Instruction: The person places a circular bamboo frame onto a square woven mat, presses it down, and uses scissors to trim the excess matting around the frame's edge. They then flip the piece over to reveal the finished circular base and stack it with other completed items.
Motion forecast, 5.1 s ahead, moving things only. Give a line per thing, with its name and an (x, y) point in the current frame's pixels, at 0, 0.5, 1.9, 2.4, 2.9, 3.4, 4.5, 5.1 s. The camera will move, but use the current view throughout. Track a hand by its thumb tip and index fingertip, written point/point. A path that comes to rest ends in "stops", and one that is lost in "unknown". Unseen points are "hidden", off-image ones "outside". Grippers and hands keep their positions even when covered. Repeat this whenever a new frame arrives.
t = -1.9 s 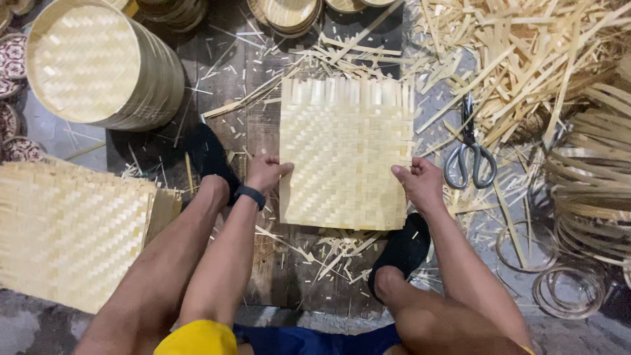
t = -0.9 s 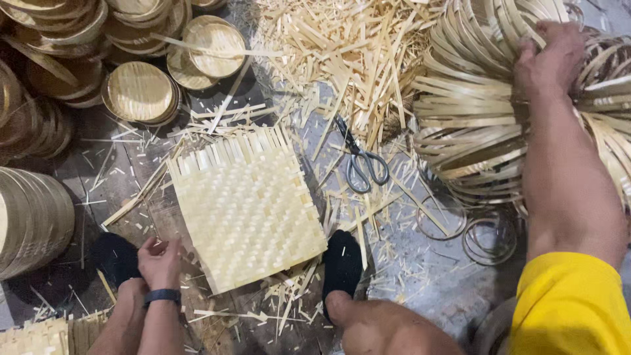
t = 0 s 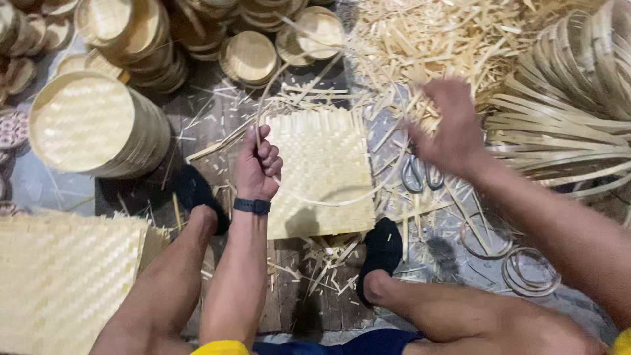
square woven bamboo mat: (317, 174) (317, 174) (317, 174) (317, 174) (317, 174) (317, 174) (317, 174) (315, 161)
thin circular bamboo frame: (333, 123) (322, 136) (326, 139) (314, 149) (314, 171) (314, 174) (313, 178) (317, 175)
left hand: (250, 128)/(268, 131) (243, 139)/(248, 152) (248, 151)/(262, 162) (240, 156)/(252, 154) (268, 179)/(262, 174) (270, 182)/(262, 177) (268, 183)/(264, 183) (304, 136)/(303, 136)
right hand: (397, 128)/(406, 103) (380, 102)/(398, 128) (390, 105)/(392, 135) (375, 136)/(371, 138) (356, 162)/(360, 155) (357, 165)/(362, 159) (356, 167)/(360, 162) (296, 225)/(293, 198)

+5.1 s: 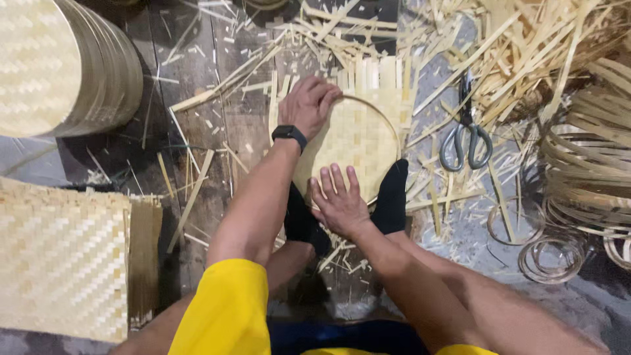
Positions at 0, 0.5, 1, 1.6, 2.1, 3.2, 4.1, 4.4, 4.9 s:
square woven bamboo mat: (349, 140) (340, 156) (333, 158) (332, 164) (346, 143) (341, 130) (341, 145) stops
thin circular bamboo frame: (345, 150) (339, 156) (335, 157) (339, 159) (340, 149) (341, 129) hidden hidden hidden
metal scissors: (465, 128) (465, 128) (465, 128) (465, 128) (465, 128) (465, 128) (465, 128) (456, 125) (444, 146)
left hand: (336, 95)/(333, 92) (335, 91)/(328, 97) (334, 90)/(323, 104) (290, 109)/(290, 115) (289, 104)/(287, 115) (263, 132)/(258, 137) (281, 130)/(270, 125) (370, 172)/(332, 109) (361, 183)/(351, 116)
right hand: (313, 211)/(312, 180) (356, 99)/(355, 95) (380, 101)/(377, 119) (302, 95)/(312, 95) (307, 181)/(315, 133) (474, 150)/(489, 141) (414, 149)/(401, 145) (440, 155)/(466, 141) (435, 173)/(444, 164)

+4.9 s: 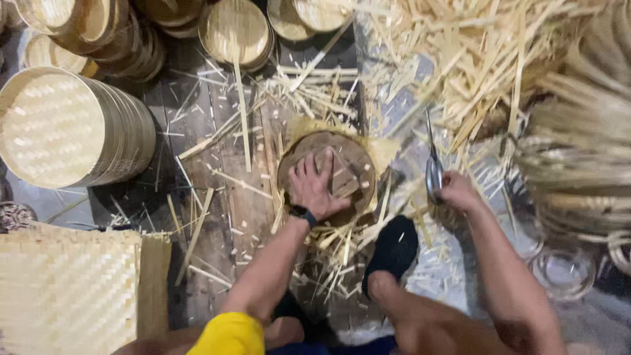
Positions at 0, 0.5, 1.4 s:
square woven bamboo mat: (328, 176) (327, 180) (331, 190)
metal scissors: (434, 166) (397, 178) (380, 163)
left hand: (349, 205)/(330, 147) (355, 193)/(311, 151) (344, 212)/(325, 154)
right hand: (430, 193)/(439, 183) (398, 188)/(413, 176) (392, 175)/(408, 166)

